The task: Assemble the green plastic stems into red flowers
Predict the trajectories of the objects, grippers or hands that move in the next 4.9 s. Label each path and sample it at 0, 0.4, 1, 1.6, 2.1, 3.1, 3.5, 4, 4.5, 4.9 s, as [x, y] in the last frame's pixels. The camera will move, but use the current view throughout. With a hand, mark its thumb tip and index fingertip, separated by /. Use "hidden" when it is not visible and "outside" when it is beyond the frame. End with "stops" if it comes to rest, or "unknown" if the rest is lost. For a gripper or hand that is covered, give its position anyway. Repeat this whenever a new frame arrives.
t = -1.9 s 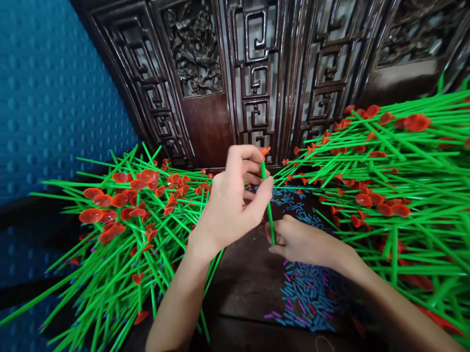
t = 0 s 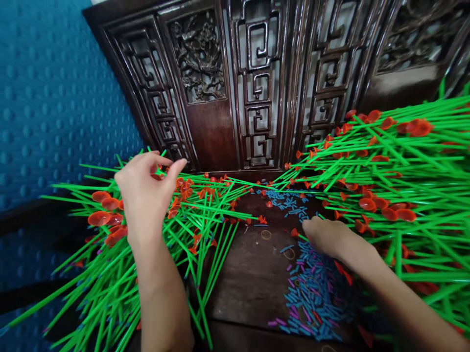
green stem with red cup: [303, 238] [308, 223] [241, 161] [231, 178] [214, 177] [242, 187] [240, 188] [242, 188] stops
left hand: [196, 174]/[205, 164] [239, 180]/[247, 167] [258, 176]/[265, 179] [249, 172]/[261, 156] [253, 177]/[272, 166] [258, 192]/[287, 184] [262, 195]/[289, 184] [267, 196]/[290, 186] [271, 198]/[289, 187] [272, 201]/[291, 193]
right hand: [318, 234]/[308, 240] [298, 194]/[294, 195] [283, 237]/[271, 216] [295, 267]/[279, 264] [300, 266]/[283, 261] [302, 204]/[307, 204] [312, 195]/[310, 191] [315, 201]/[309, 193] [316, 201]/[308, 197] [317, 203]/[308, 201]

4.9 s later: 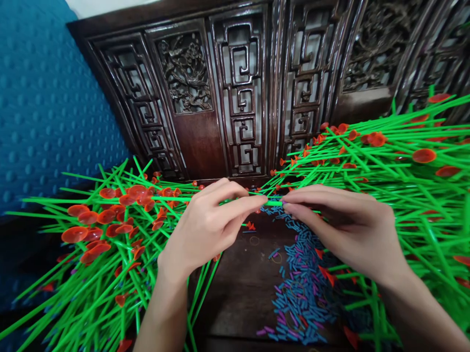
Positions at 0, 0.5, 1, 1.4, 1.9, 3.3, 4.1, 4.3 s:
green stem with red cup: [224, 200] [226, 202] [227, 206] [243, 235] [267, 192] [256, 235] [175, 189] [137, 176]
small purple plastic plug: [284, 203] [283, 206] [283, 212] [314, 291] hidden hidden hidden hidden
left hand: [252, 209]/[268, 201] [253, 210]/[266, 202] [254, 214]/[265, 207] [270, 252]/[288, 264] [271, 232]/[270, 228] [271, 221]/[275, 202] [198, 180]/[210, 152] [159, 165]/[153, 139]
right hand: [290, 209]/[282, 208] [290, 212]/[279, 209] [285, 217]/[275, 209] [315, 325]/[293, 269] [284, 279]/[285, 251] [250, 260]/[255, 258] [293, 230]/[302, 239] [312, 232]/[316, 243]

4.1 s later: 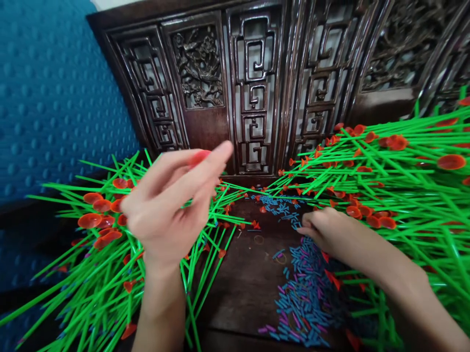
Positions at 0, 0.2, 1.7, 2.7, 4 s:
green stem with red cup: [192, 181] [153, 166] hidden hidden hidden
green stem with red cup: hidden hidden [259, 199] [269, 221] [266, 199]
left hand: [213, 174]/[232, 144] [174, 157]/[171, 130] [264, 176]/[238, 175] [277, 213]/[286, 198] [266, 199]/[294, 188]
right hand: [300, 231]/[310, 241] [320, 235]/[324, 246] [254, 295]/[262, 315] [265, 239]/[269, 239] [285, 229]/[295, 232]

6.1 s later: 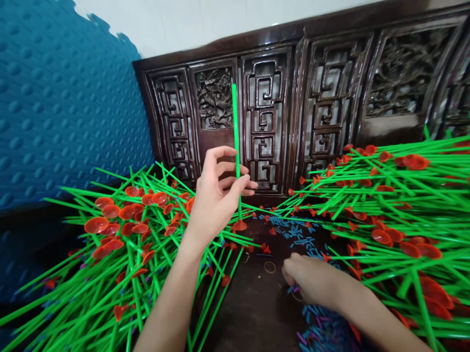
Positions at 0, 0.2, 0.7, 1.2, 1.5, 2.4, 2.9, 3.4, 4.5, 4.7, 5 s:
green stem with red cup: [238, 161] [244, 163] [263, 181] [248, 192] [249, 190] [244, 191] [234, 176] [265, 216] [282, 249] stops
small purple plastic plug: hidden hidden hidden hidden [297, 208] [308, 199] hidden hidden hidden hidden hidden
left hand: [248, 178]/[237, 157] [249, 177]/[246, 154] [261, 187]/[275, 178] [264, 193]/[272, 190] [255, 190]/[271, 185] [266, 195]/[273, 195] [263, 196]/[276, 195] [266, 183]/[241, 136] [291, 226]/[309, 211] [290, 225]/[309, 212] [293, 222]/[305, 204]
right hand: [310, 288]/[292, 287] [309, 288]/[290, 289] [305, 294]/[288, 287] [283, 248]/[270, 252] [298, 214]/[298, 210] [312, 206]/[310, 199] [299, 220]/[305, 215] [281, 282]/[275, 272] [274, 282]/[276, 277] stops

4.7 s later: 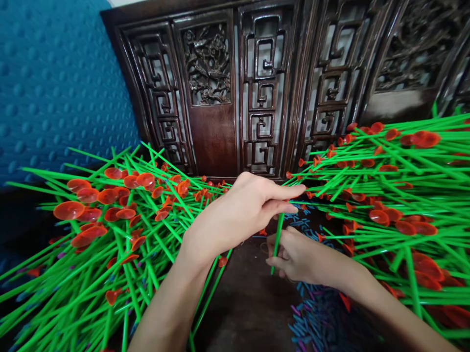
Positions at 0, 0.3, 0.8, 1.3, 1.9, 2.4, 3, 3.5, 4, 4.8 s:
green stem with red cup: [279, 231] [277, 229] [199, 136] hidden hidden hidden hidden hidden hidden hidden
green stem with red cup: hidden hidden hidden hidden [265, 232] [233, 147] [245, 143] [242, 152] [243, 159] [244, 173]
small blue plastic plug: hidden hidden hidden hidden hidden hidden hidden hidden [268, 238] [325, 181]
left hand: [292, 205]/[314, 191] [296, 202]/[309, 182] [215, 125]/[236, 74] [202, 147]/[161, 60] [274, 180]/[255, 194] [249, 154]/[244, 129] [259, 144]/[260, 139] [254, 152]/[263, 139] [267, 154]/[274, 150] [281, 175]/[280, 174]
right hand: [269, 260]/[271, 255] [269, 259]/[274, 256] [312, 242]/[311, 248] [308, 260]/[301, 269] [257, 280]/[256, 289] [262, 287]/[257, 294] [314, 300]/[290, 297] [315, 301]/[294, 302] [272, 236]/[274, 241] [336, 182]/[357, 183]

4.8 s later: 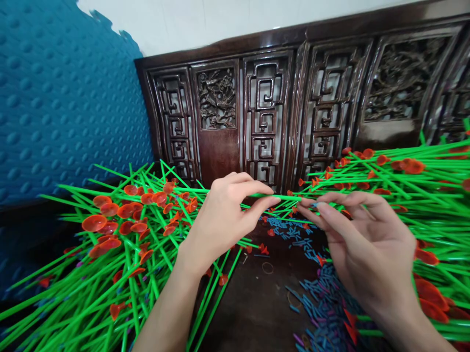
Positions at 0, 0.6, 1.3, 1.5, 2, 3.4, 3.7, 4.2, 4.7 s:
green stem with red cup: [246, 195] [242, 195] [256, 206] [259, 208] [275, 178] [279, 246] [278, 248] [280, 248] [219, 171]
small blue plastic plug: [316, 205] [302, 203] [325, 223] [333, 235] hidden hidden hidden hidden hidden
left hand: [278, 199]/[277, 197] [278, 202]/[277, 198] [289, 218]/[290, 212] [292, 217]/[295, 212] [268, 185]/[262, 160] [288, 227]/[306, 215] [290, 227]/[307, 219] [293, 226]/[305, 215] [212, 161]/[224, 144]
right hand: [324, 207]/[342, 208] [302, 212]/[309, 205] [331, 216]/[319, 215] [335, 230]/[313, 219] [262, 261]/[267, 262] [264, 276]/[274, 277] [267, 283]/[273, 282] [270, 286]/[271, 284] [282, 265]/[297, 262]

